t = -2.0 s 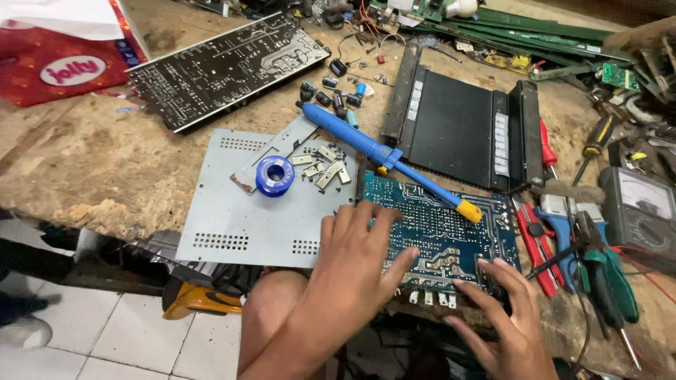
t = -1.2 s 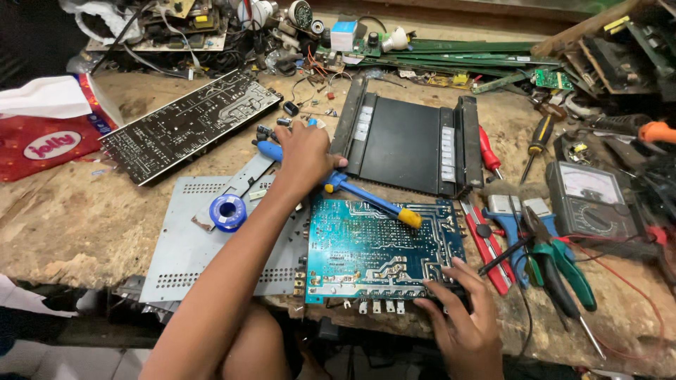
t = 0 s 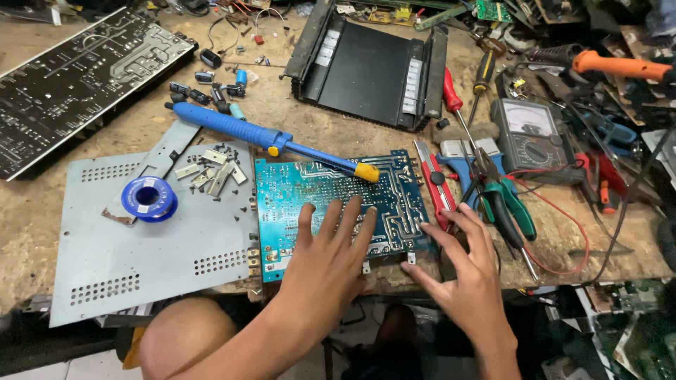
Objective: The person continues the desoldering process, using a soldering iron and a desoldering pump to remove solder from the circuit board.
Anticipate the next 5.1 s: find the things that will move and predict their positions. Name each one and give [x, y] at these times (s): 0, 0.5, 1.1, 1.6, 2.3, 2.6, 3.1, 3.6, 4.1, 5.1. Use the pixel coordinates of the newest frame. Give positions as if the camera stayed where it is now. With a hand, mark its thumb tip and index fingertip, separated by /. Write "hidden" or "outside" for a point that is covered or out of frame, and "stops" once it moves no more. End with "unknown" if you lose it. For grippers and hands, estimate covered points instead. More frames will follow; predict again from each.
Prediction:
teal circuit board: [340, 211] [340, 211] [335, 193] [353, 161] [354, 160] [335, 176] [349, 184] [370, 180] [379, 179] [383, 176]
left hand: [362, 286]/[371, 211] [313, 278]/[377, 199] [339, 192]/[356, 171] [382, 232]/[436, 185] [422, 229]/[431, 211] [379, 216]/[363, 148] [347, 197]/[335, 182] [376, 201]/[365, 200] [386, 198]/[369, 194] [385, 194]/[368, 192]
right hand: [408, 265]/[423, 227] [436, 262]/[444, 238] [462, 230]/[463, 233] [474, 208]/[471, 211] [472, 203]/[471, 208] [456, 236]/[459, 233] [466, 213]/[471, 212] [475, 213]/[477, 203] [449, 215]/[477, 202] [461, 236]/[506, 215]

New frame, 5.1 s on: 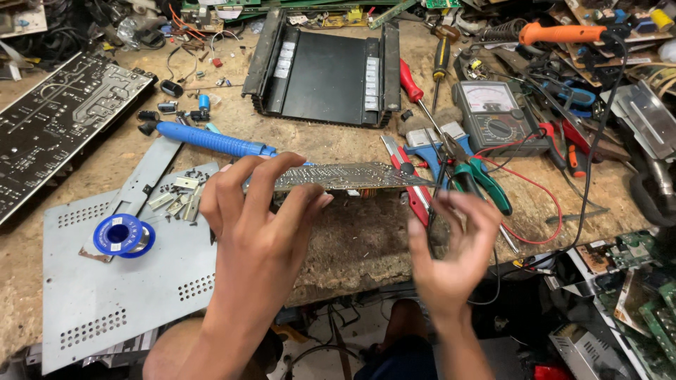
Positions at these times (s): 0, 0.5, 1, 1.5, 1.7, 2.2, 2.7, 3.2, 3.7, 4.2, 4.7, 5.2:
teal circuit board: [333, 177] [322, 177] [283, 135] [261, 126] [261, 124] [308, 165] [321, 180] [315, 178] stops
blue desoldering pump: [259, 152] [259, 152] [269, 174] [311, 163] [382, 144] [444, 108] [449, 115] [449, 115] [449, 115] [442, 113] stops
left hand: [330, 195]/[314, 195] [351, 207]/[310, 168] [265, 138]/[233, 146] [215, 135]/[190, 142] [207, 130]/[188, 139] [305, 173]/[275, 172] [276, 191]/[299, 194] [308, 249]/[302, 222] [324, 221]/[306, 207] [283, 208]/[263, 192] [136, 284]/[114, 232] [135, 243]/[99, 199]
right hand: [418, 222]/[455, 196] [346, 216]/[352, 181] [326, 198]/[340, 186] [380, 224]/[389, 224] [440, 216]/[450, 219] [472, 162]/[493, 134] [419, 214]/[417, 211] [406, 211]/[393, 212] [425, 209]/[412, 210] [473, 169]/[476, 162] [472, 183]/[473, 171] [505, 249]/[504, 246]

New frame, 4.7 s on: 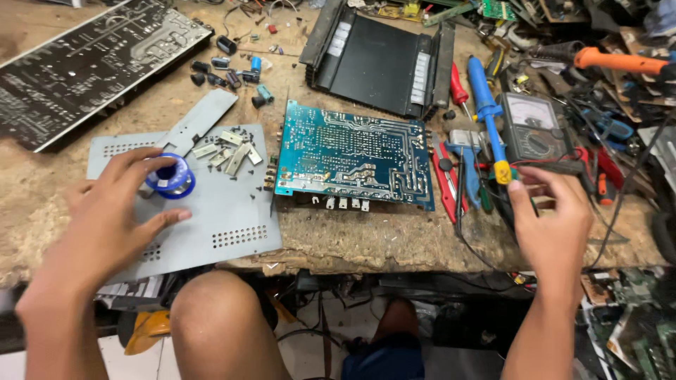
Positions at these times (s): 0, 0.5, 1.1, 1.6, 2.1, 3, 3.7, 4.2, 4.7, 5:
blue solder wire spool: [169, 175] [186, 156] [430, 238] [408, 246] [394, 226] [377, 209] [373, 201] [384, 216] stops
orange soldering iron: [589, 58] [589, 58] [589, 58] [589, 58] [589, 58] [589, 58] [546, 167] [502, 278] [477, 272] [477, 273]
left hand: [187, 215]/[174, 163] [214, 169]/[198, 117] [448, 278]/[451, 206] [419, 279]/[429, 215] [408, 259]/[413, 198] [382, 240]/[385, 193] [375, 229]/[375, 186] [377, 236]/[380, 200] [375, 233]/[380, 198] [375, 228]/[379, 200]
right hand: [518, 183]/[521, 172] [549, 245]/[548, 243] [463, 253]/[460, 225] [465, 208]/[458, 215] [482, 223]/[494, 199] [619, 86]/[627, 81] unknown

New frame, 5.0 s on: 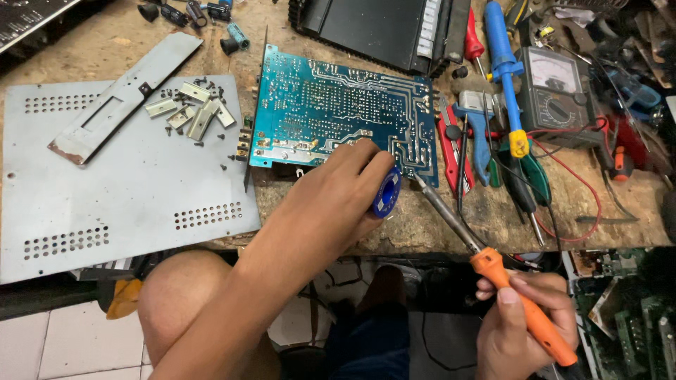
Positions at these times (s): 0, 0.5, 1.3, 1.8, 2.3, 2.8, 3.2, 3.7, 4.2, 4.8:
orange soldering iron: [488, 264] [487, 264] [485, 267] [480, 264] [480, 265] [479, 266] [474, 265] [471, 267] [472, 267] [479, 265]
right hand: [511, 290]/[517, 289] [509, 293]/[516, 294] [507, 296]/[515, 296] [503, 294]/[510, 294] [501, 295]/[508, 294] [500, 296]/[507, 294] stops

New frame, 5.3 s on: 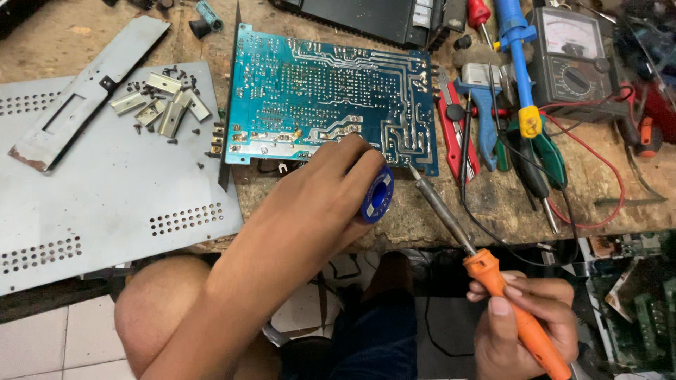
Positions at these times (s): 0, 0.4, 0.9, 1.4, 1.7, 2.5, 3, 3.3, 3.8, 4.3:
orange soldering iron: [483, 266] [479, 265] [482, 264] [483, 262] [492, 260] [500, 257] [503, 259] [501, 259] [499, 261] [611, 257]
left hand: [362, 217]/[370, 180] [362, 220]/[371, 182] [363, 217]/[371, 179] [365, 215]/[372, 180] [363, 215]/[376, 177] [375, 215]/[380, 169] [376, 218]/[382, 169] [376, 216]/[378, 171] [368, 221]/[380, 175] [363, 221]/[369, 176]
right hand: [501, 298]/[510, 300] [500, 298]/[509, 296] [503, 298]/[511, 298] [502, 297]/[510, 297] [509, 297]/[516, 298] [508, 296]/[514, 297] [510, 299]/[515, 297] [509, 296]/[512, 296] [507, 296]/[512, 294] [633, 290]/[646, 288]

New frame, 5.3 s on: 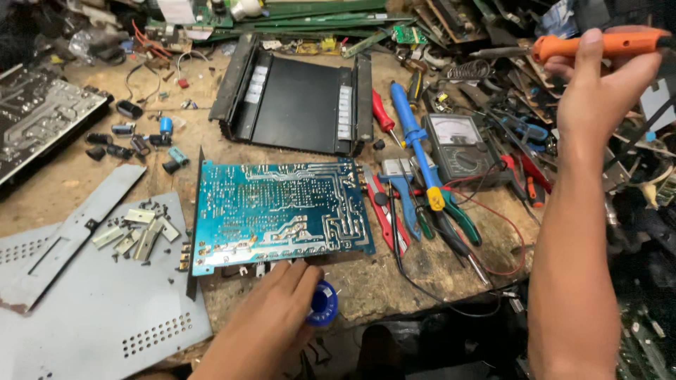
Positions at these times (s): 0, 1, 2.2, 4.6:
blue desoldering pump: [414, 138] [414, 138] [414, 138] outside
blue solder wire spool: [320, 303] [300, 286] [295, 291] [295, 291]
orange soldering iron: [551, 49] [492, 60] [489, 83] [489, 83]
left hand: [309, 327]/[316, 285] [325, 307]/[309, 247] [312, 314]/[297, 266] outside
right hand: [598, 34]/[618, 41] [506, 53]/[525, 46] [440, 223]/[445, 206] [618, 378]/[608, 365]

